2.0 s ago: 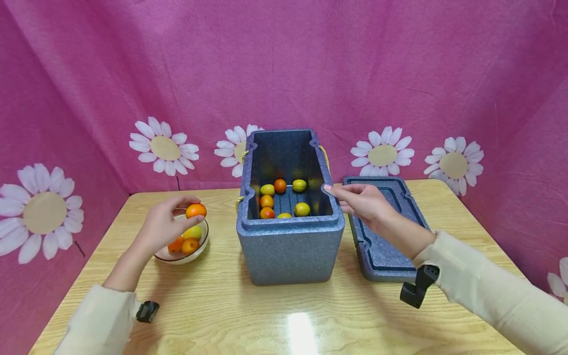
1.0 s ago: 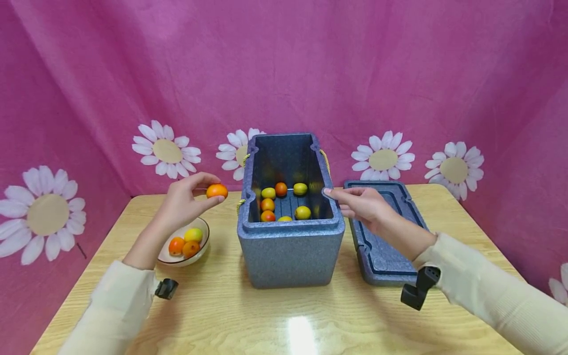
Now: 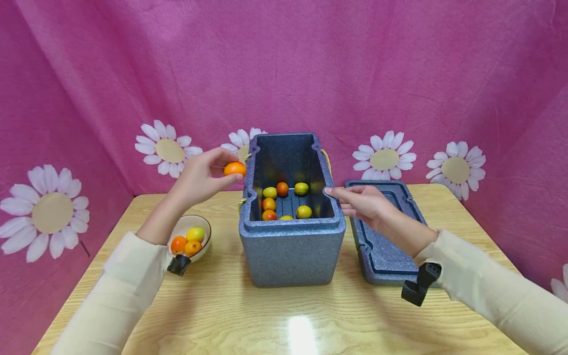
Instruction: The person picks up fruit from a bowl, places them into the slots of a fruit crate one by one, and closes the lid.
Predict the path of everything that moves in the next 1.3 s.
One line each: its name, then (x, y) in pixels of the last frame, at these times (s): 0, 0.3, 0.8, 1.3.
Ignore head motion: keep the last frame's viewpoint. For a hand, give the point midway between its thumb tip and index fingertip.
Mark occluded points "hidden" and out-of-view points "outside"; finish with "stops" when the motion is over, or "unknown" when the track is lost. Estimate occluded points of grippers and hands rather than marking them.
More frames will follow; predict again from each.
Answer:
orange tomato: (234, 171) (243, 164) (257, 154) (279, 144)
left hand: (245, 171) (252, 164) (266, 154) (287, 141)

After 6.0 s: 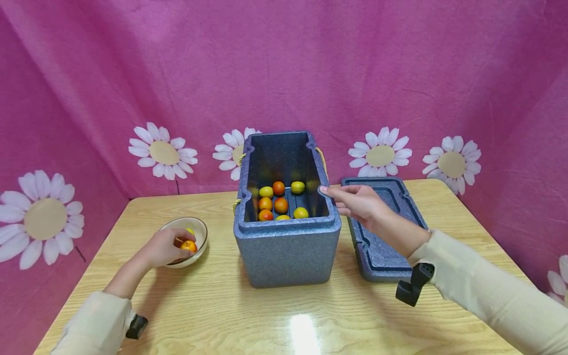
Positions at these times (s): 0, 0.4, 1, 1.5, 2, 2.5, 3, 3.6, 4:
orange tomato with stem mark: (188, 247) (185, 245) (188, 239) (192, 232) (196, 220) (207, 199) (215, 177) (235, 149) (267, 137)
left hand: (201, 246) (200, 242) (202, 236) (207, 229) (210, 219) (221, 198) (227, 177) (245, 149) (274, 136)

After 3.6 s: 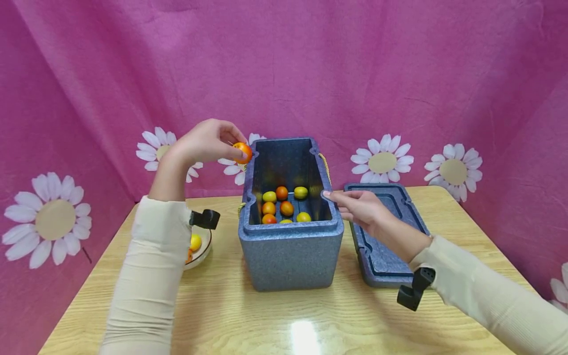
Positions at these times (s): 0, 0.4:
orange tomato with stem mark: (241, 153) (272, 142)
left hand: (251, 153) (279, 141)

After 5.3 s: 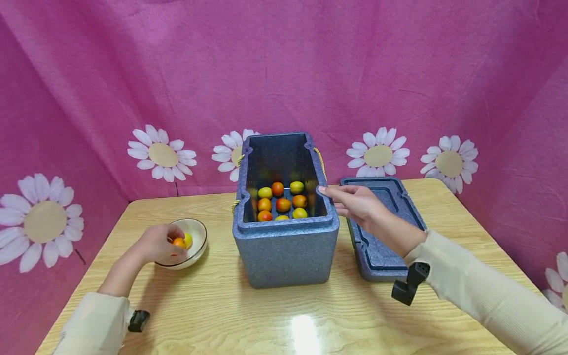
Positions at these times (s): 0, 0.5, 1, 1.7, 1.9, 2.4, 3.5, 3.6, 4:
red-orange tomato: (178, 244) (184, 238) (193, 230) (213, 220) (216, 216) (218, 197) (240, 151) (248, 149) (274, 146)
left hand: (193, 244) (198, 238) (209, 230) (225, 220) (229, 215) (230, 198) (251, 155) (258, 152) (283, 149)

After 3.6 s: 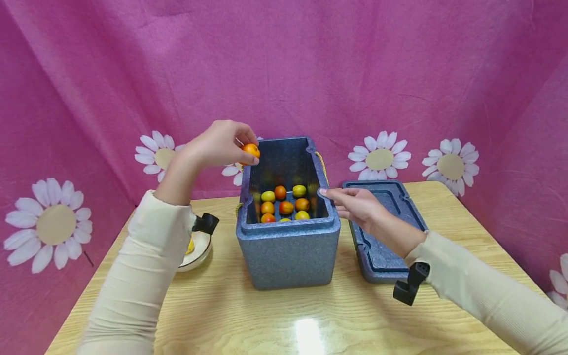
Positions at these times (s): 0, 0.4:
red-orange tomato: (251, 152) (276, 149)
left hand: (261, 156) (285, 153)

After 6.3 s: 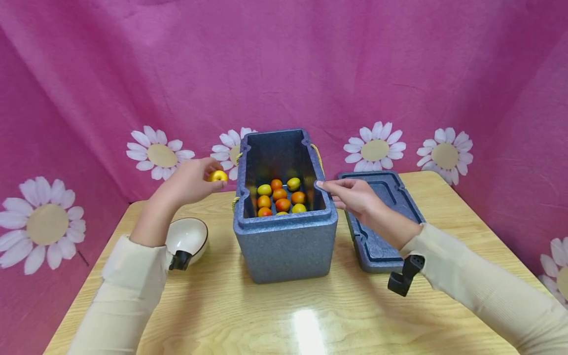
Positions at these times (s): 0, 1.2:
yellow tomato: (218, 177) (273, 123)
left hand: (229, 179) (281, 125)

